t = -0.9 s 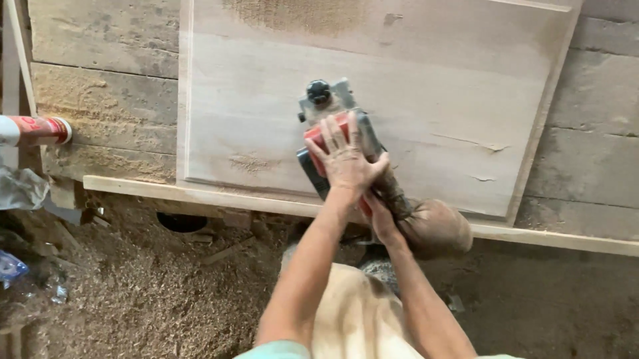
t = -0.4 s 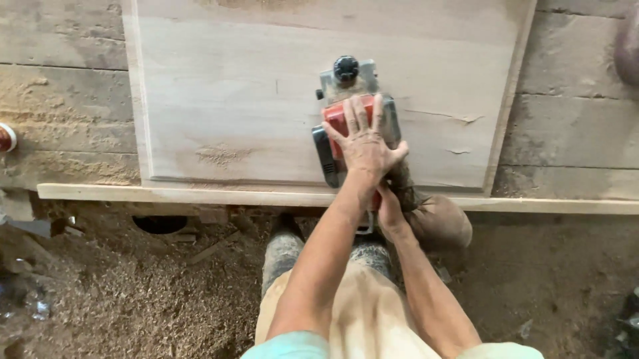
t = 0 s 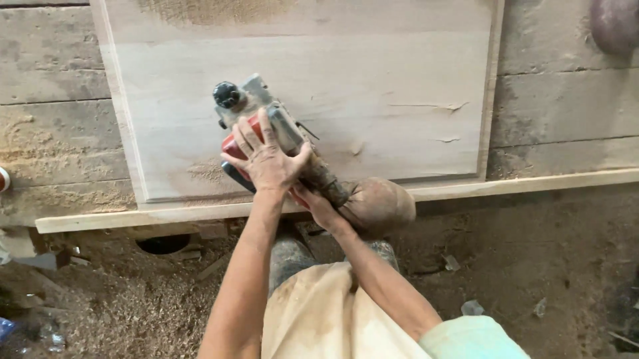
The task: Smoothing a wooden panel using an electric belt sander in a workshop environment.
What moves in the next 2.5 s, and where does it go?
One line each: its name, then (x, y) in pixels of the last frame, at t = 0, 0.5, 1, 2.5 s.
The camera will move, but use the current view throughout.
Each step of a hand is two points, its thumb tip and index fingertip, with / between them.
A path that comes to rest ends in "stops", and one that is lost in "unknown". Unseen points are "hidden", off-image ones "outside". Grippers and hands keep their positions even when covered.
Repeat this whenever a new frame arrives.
red and gray belt sander with dust bag: (265, 143) (331, 130) (465, 118) (179, 133)
left hand: (308, 149)/(262, 109) (376, 143)/(339, 97) (346, 248)/(331, 219) (165, 130)/(127, 111)
right hand: (288, 176)/(295, 202) (355, 172)/(352, 190) (476, 161)/(450, 163) (189, 168)/(200, 169)

